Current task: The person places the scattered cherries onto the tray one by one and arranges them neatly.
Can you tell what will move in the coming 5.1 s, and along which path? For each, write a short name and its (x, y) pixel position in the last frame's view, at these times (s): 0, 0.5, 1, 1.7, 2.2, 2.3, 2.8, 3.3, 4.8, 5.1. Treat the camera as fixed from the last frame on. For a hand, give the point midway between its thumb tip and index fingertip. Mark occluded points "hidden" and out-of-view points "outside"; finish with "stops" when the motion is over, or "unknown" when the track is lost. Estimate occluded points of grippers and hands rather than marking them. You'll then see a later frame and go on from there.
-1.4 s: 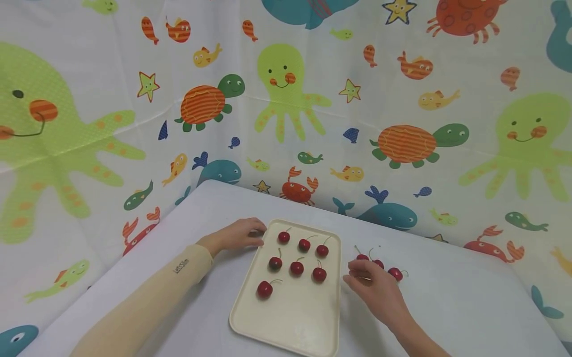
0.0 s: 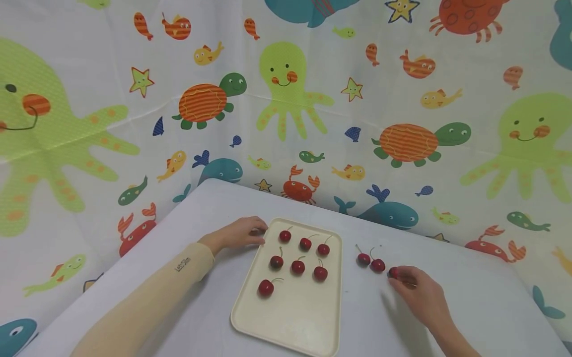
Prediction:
red cherry: (394, 273) (394, 273) (394, 273) (393, 269) (392, 269) (392, 269) (389, 266) (393, 262) (340, 268) (330, 276)
right hand: (388, 278) (399, 278) (394, 276) (392, 274) (393, 276) (392, 275) (388, 270) (392, 268) (336, 270) (325, 279)

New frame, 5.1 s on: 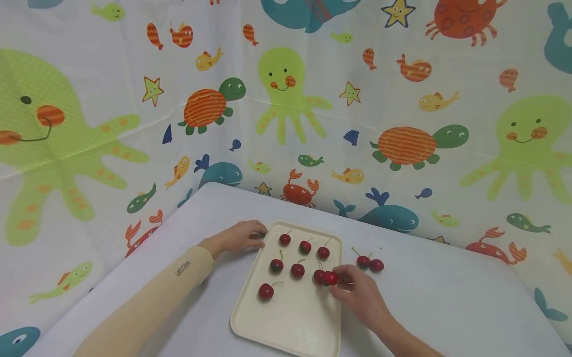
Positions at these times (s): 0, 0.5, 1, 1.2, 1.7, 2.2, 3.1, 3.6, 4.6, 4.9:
red cherry: (330, 279) (312, 288) (300, 298) (296, 300) stops
right hand: (325, 282) (307, 292) (294, 302) (290, 303) (287, 304) (289, 302) (325, 285) (346, 276) (384, 269) (386, 269)

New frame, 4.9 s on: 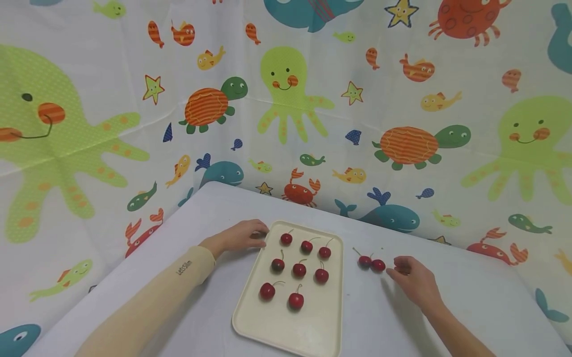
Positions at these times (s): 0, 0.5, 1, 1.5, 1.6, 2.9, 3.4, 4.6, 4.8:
red cherry: (378, 266) (378, 266) (378, 264) (380, 265) (381, 265) (343, 285) (330, 299) (320, 304) (320, 304)
right hand: (388, 268) (380, 268) (375, 267) (377, 268) (378, 267) (337, 287) (323, 302) (312, 308) (312, 307)

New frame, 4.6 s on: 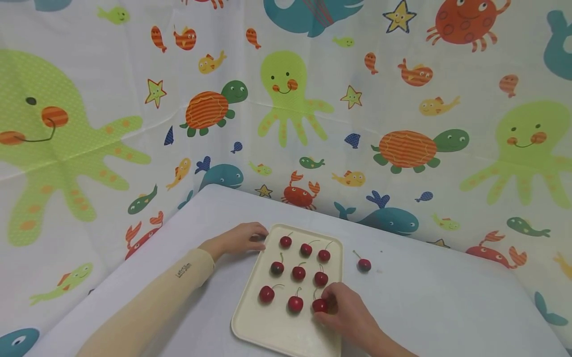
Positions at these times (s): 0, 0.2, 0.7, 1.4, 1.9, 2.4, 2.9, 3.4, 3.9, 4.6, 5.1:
right hand: (312, 310) (312, 310) (315, 304) (343, 281) (362, 272) (373, 269) (373, 266) (366, 267) (361, 266) (362, 265) (353, 262)

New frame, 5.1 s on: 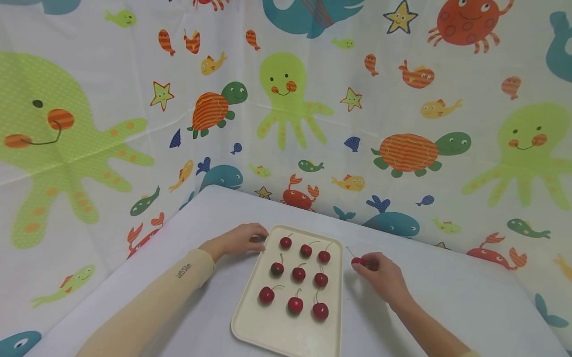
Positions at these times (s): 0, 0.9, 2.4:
red cherry: (357, 263) (317, 290) (288, 339)
right hand: (353, 265) (309, 291) (279, 344)

